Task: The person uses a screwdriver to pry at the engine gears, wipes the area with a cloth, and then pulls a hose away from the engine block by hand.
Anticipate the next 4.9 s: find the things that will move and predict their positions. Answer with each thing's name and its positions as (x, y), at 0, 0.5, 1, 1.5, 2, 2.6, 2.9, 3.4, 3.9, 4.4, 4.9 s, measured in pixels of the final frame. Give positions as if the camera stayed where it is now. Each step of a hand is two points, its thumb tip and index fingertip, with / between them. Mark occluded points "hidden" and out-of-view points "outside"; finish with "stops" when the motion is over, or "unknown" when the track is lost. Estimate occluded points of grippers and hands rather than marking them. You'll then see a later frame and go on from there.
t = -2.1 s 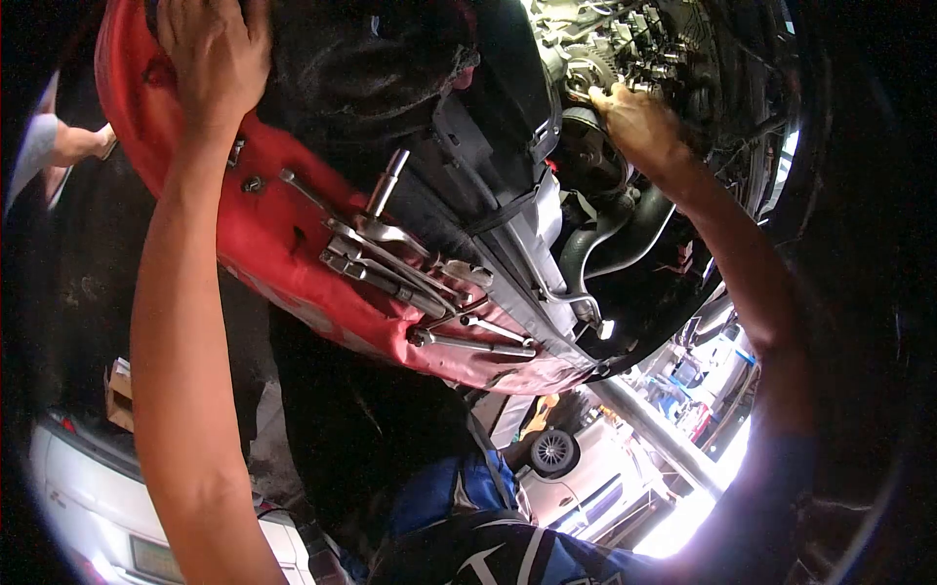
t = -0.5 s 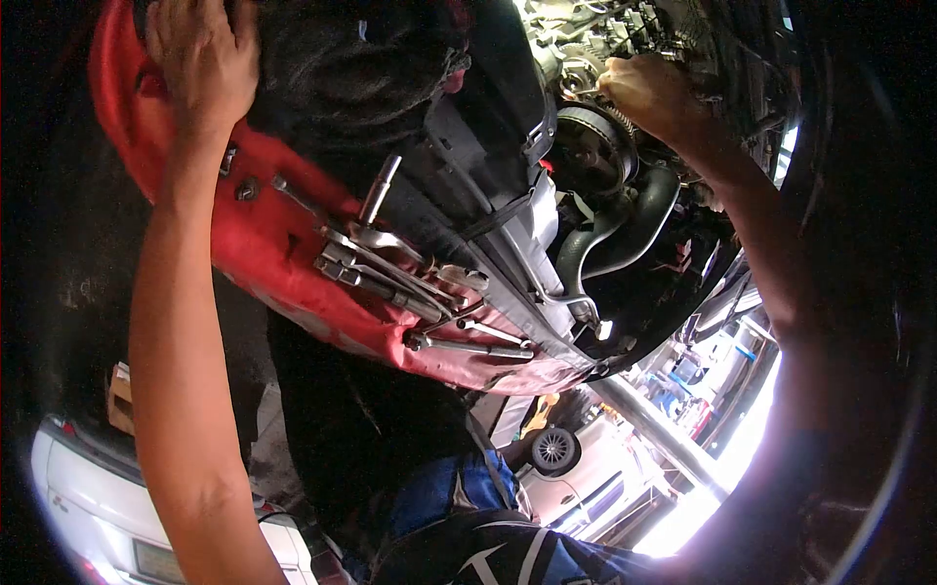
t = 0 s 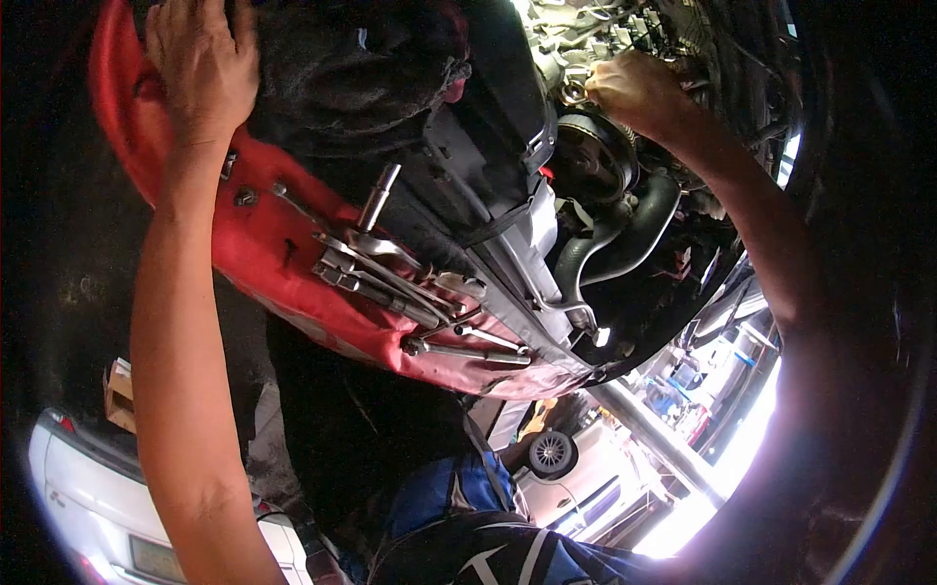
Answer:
orange-handled screwdriver: hidden hidden hidden hidden hidden hidden hidden hidden (630, 197) (585, 288) (579, 286)
dark cloth rag: (357, 76) (357, 76) (357, 76) (357, 76) (357, 76) (357, 76) (357, 76) (357, 76) (357, 76) (383, 58) (593, 110)
left hand: outside (230, 1)/outside (234, 1)/outside outside (233, 1)/outside outside (232, 0)/outside outside outside (398, 65)/(402, 23) (595, 119)/(615, 117)
right hand: (602, 91)/(606, 90) (593, 85)/(596, 88) (590, 87)/(594, 88) (614, 134)/(604, 129) (605, 110)/(600, 111) (593, 113)/(591, 112) (591, 104)/(586, 97) (591, 112)/(588, 108) (618, 203)/(612, 157) (598, 279)/(583, 252) (577, 288)/(582, 266)

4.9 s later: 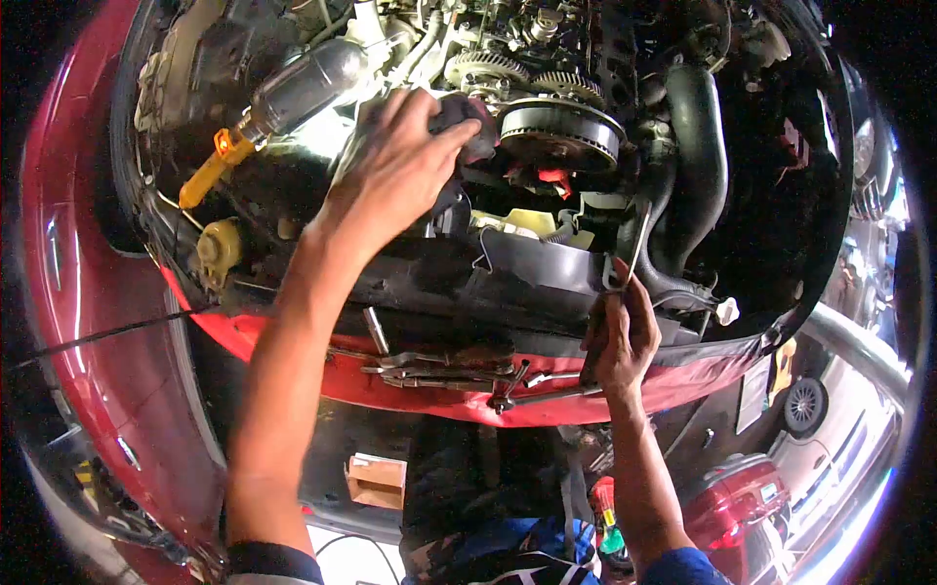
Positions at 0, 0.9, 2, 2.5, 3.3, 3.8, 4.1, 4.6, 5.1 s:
orange-handled screwdriver: (621, 292) (634, 310) (634, 317) (589, 301) (398, 378) (479, 198) (475, 191) (470, 187) (468, 185)
dark cloth rag: (454, 139) (487, 115) (478, 105) (340, 265) (307, 329) stops
left hand: (453, 151)/(474, 121) (457, 135)/(448, 125) (452, 128)/(446, 121) (339, 266)/(348, 240) (265, 314)/(298, 302) (509, 286)/(462, 217) (508, 266)/(462, 205) (505, 262)/(459, 202) (503, 260)/(458, 200)
right hand: (616, 298)/(619, 265) (629, 303)/(621, 279) (627, 309)/(616, 282) (571, 314)/(568, 285) (423, 426)/(415, 373) (492, 249)/(505, 215) (486, 248)/(496, 207) (472, 237)/(492, 201) (490, 219)/(489, 193)

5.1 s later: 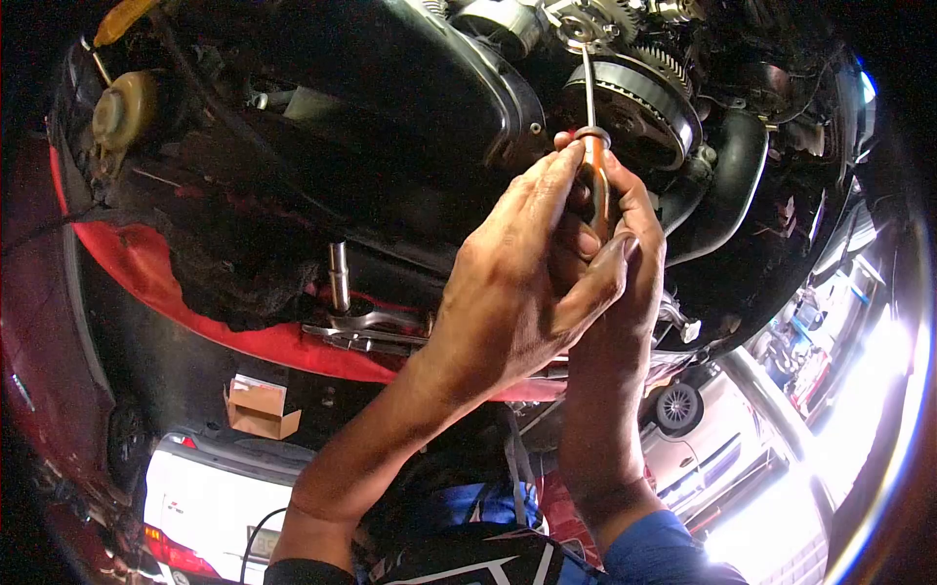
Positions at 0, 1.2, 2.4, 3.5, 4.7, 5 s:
left hand: (613, 249)/(582, 144) (588, 222)/(581, 153) (608, 228)/(598, 159) (617, 229)/(602, 165) (618, 235)/(602, 165) (620, 238)/(604, 164)
right hand: (603, 186)/(588, 145) (587, 206)/(576, 145) (598, 199)/(589, 147) (613, 187)/(589, 149) (611, 201)/(597, 155) (624, 197)/(600, 152)

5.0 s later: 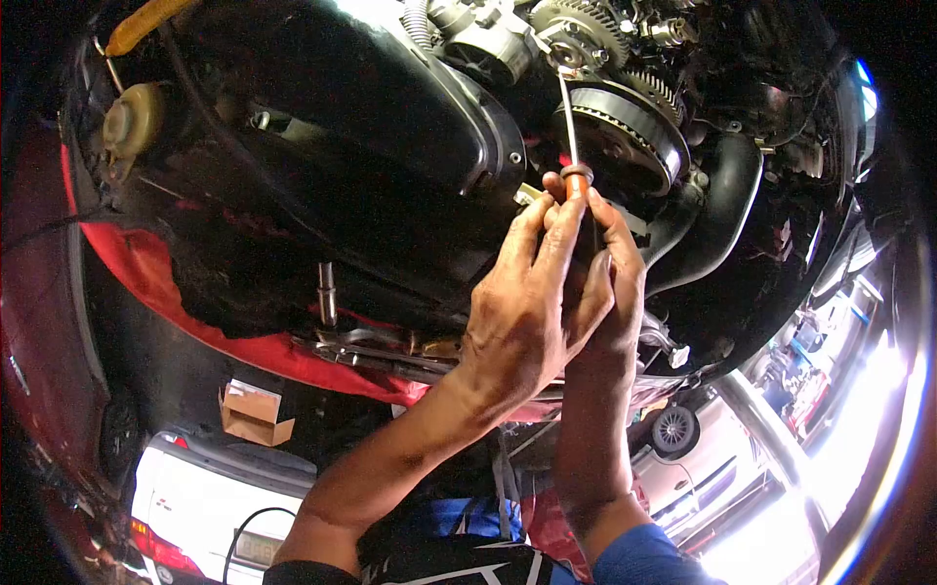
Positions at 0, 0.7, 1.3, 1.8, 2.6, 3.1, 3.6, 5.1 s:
left hand: (595, 267)/(579, 193) (592, 264)/(579, 195) (596, 269)/(578, 196) (595, 269)/(577, 197) (595, 264)/(579, 190) (599, 270)/(577, 197) (591, 263)/(572, 194) (612, 278)/(571, 183)
right hand: (600, 226)/(578, 180) (595, 223)/(573, 182) (614, 236)/(573, 183) (600, 222)/(572, 181) (601, 222)/(574, 181) (608, 225)/(578, 182) (600, 211)/(570, 176) (621, 220)/(586, 191)

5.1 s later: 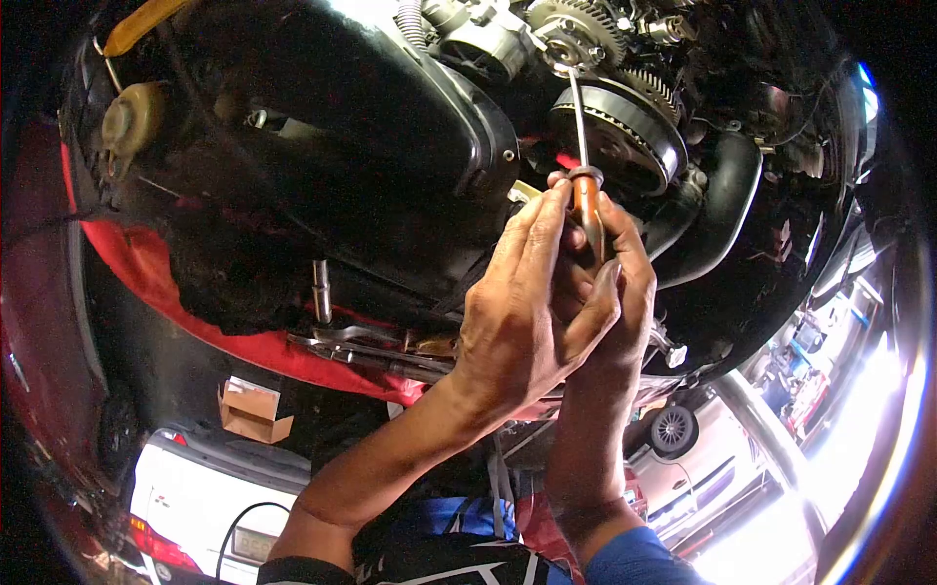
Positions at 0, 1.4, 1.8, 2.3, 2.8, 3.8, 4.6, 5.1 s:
orange-handled screwdriver: (584, 167) (569, 162) (571, 163) (569, 161) (557, 271) (621, 202) (576, 125) (577, 135)
left hand: (605, 277)/(563, 181) (597, 260)/(558, 175) (599, 262)/(559, 177) (598, 257)/(559, 172) (552, 190)/(503, 131) (51, 261)/(56, 236) (119, 149)/(88, 204) (126, 148)/(91, 206)
right hand: (615, 218)/(580, 189) (594, 218)/(574, 183) (595, 225)/(567, 186) (604, 210)/(566, 178) (576, 346)/(556, 289) (604, 204)/(626, 181) (586, 159)/(571, 115) (587, 159)/(562, 113)

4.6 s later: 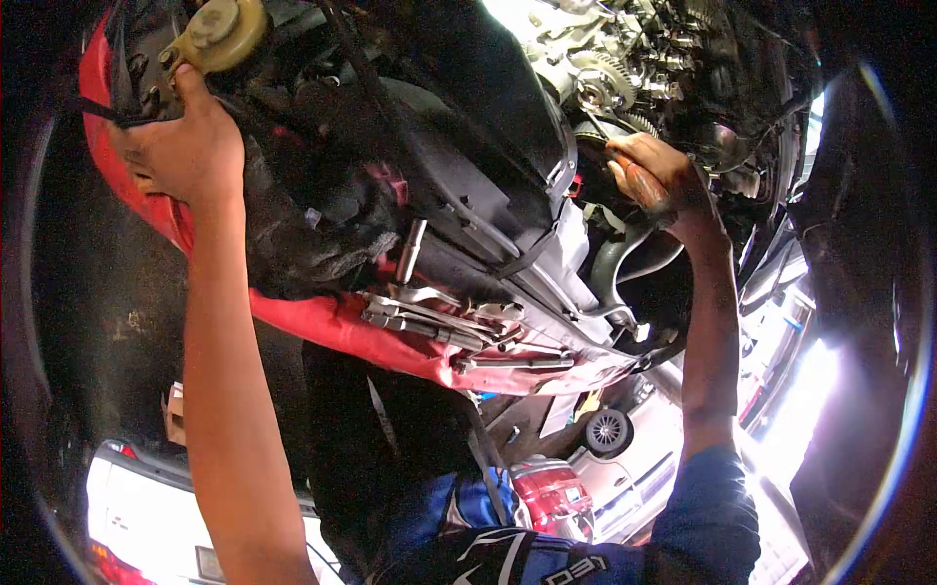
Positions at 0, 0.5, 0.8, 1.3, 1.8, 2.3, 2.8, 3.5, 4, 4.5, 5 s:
orange-handled screwdriver: (618, 152) (617, 159) (616, 160) (614, 162) (669, 161) (660, 110) (651, 98) (649, 102) stops
left hand: (196, 56)/(112, 120) (196, 61)/(113, 125) (196, 59)/(112, 132) (196, 63)/(115, 138) (190, 60)/(112, 140) (195, 57)/(110, 138) (194, 54)/(115, 130) (193, 56)/(106, 141) stops
right hand: (620, 175)/(616, 146) (621, 175)/(610, 143) (616, 176)/(614, 147) (604, 180)/(611, 153) (680, 154)/(661, 156) (653, 92)/(647, 106) (664, 73)/(651, 100) (663, 76)/(650, 98) (670, 77)/(655, 102) (669, 77)/(657, 106) (674, 81)/(659, 109)

